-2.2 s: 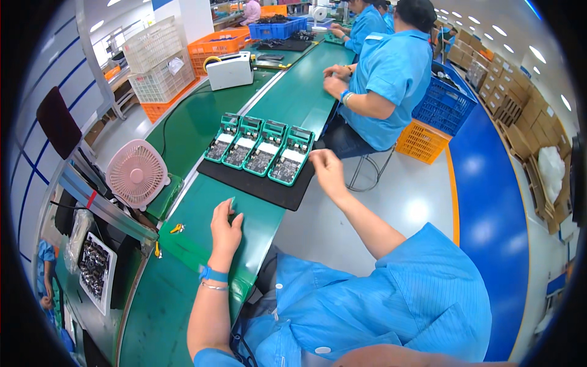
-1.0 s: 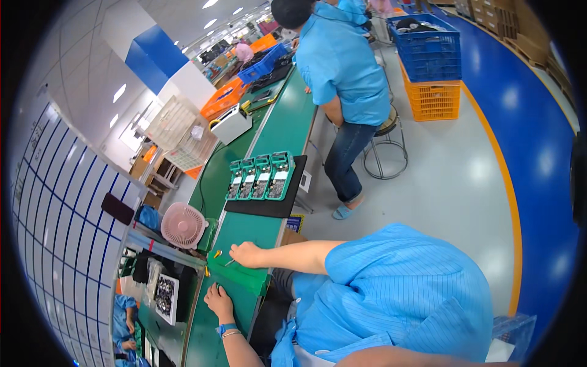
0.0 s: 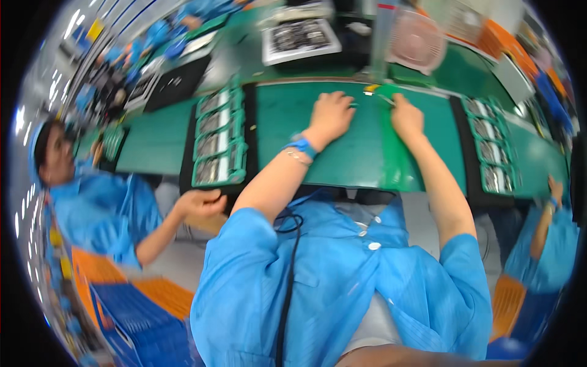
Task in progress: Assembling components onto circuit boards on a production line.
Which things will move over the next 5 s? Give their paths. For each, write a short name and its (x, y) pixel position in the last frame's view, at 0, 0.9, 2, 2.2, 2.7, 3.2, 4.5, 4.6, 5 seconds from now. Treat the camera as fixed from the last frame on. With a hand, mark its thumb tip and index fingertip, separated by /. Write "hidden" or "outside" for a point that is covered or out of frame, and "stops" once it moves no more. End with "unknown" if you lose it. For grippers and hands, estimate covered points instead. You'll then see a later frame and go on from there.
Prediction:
black mat carrying four green circuit-board housings: (218, 139) (225, 145) (275, 160) (296, 162) (250, 154) (236, 146) stops
dark metal tweezers: (388, 101) (382, 108) (313, 117) (349, 134) (330, 149) (283, 85) (270, 83) stops
small green plastic pry stick: (353, 105) (189, 147) (209, 182) (229, 173) (225, 134) (254, 81) (252, 88) stops
left hand: (350, 111)/(349, 101) (193, 147)/(187, 147) (232, 180)/(224, 174) (248, 177)/(239, 166) (225, 144)/(221, 134) (248, 85)/(250, 80) (249, 90)/(248, 89) stops
right hand: (395, 105)/(395, 101) (371, 111)/(366, 115) (304, 136)/(311, 135) (334, 152)/(337, 149) (319, 153)/(324, 149) (285, 87)/(292, 84) (270, 82)/(280, 75) stops

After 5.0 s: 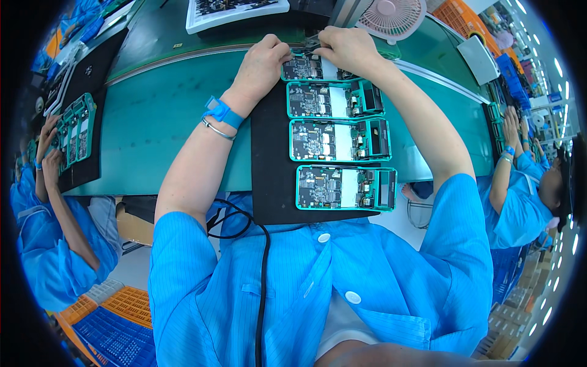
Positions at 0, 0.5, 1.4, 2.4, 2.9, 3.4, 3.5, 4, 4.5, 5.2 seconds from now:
dark metal tweezers: (313, 52) (312, 52) (309, 51) (320, 79) (317, 83) stops
small green plastic pry stick: (293, 54) (292, 54) (290, 53) (298, 81) (299, 87) stops
left hand: (288, 56)/(286, 54) (285, 57)/(285, 55) (284, 56)/(281, 54) (288, 84)/(288, 79) (288, 89)/(288, 87) stops
right hand: (316, 50)/(330, 46) (315, 50)/(329, 46) (315, 51)/(323, 45) (325, 80)/(341, 74) (320, 84)/(336, 77) (319, 82)/(335, 76) (319, 82)/(334, 76) (319, 83)/(334, 76) (321, 84)/(329, 76) unknown

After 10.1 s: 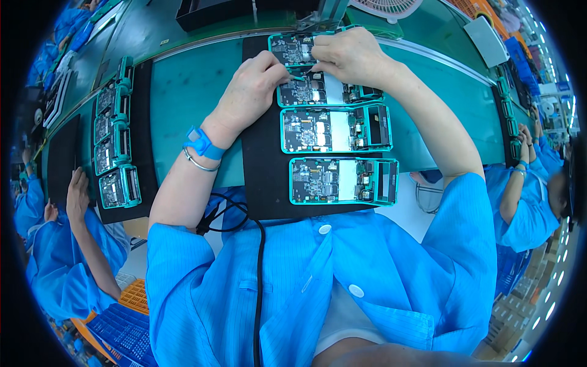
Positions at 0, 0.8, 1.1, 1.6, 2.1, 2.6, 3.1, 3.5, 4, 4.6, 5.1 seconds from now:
dark metal tweezers: (314, 68) (314, 68) (313, 71) (313, 68) (313, 67) (313, 67) (312, 66) (329, 76) (320, 101) (319, 105) (318, 106)
small green plastic pry stick: (294, 77) (292, 70) (293, 70) (292, 69) (293, 71) (293, 71) (296, 74) (293, 87) (300, 108) stops
left hand: (280, 77)/(282, 74) (280, 73)/(280, 70) (279, 73)/(280, 69) (280, 73)/(280, 70) (277, 72)/(279, 68) (278, 73)/(280, 70) (282, 75)/(285, 72) (282, 89)/(280, 86) (285, 111)/(288, 106) (284, 115)/(288, 111) (283, 115)/(289, 111)

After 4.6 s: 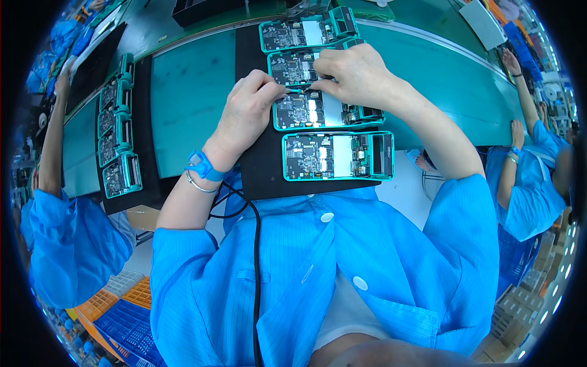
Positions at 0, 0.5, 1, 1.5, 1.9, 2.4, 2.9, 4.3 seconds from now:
dark metal tweezers: (311, 85) (310, 86) (309, 85) (308, 86) (321, 98) (321, 131) stops
small green plastic pry stick: (292, 91) (293, 91) (292, 91) (291, 94) (292, 110) (302, 134) stops
left hand: (277, 96)/(280, 92) (276, 96)/(281, 92) (276, 96)/(281, 92) (274, 98)/(280, 95) (280, 114)/(281, 110) (281, 138)/(289, 133) (281, 142)/(291, 138) (282, 145)/(290, 139)
right hand: (319, 85)/(326, 75) (315, 84)/(324, 75) (314, 86)/(323, 76) (316, 87)/(322, 78) (324, 100)/(336, 90) (330, 132)/(342, 122) (329, 136)/(341, 125) (330, 136)/(336, 125)

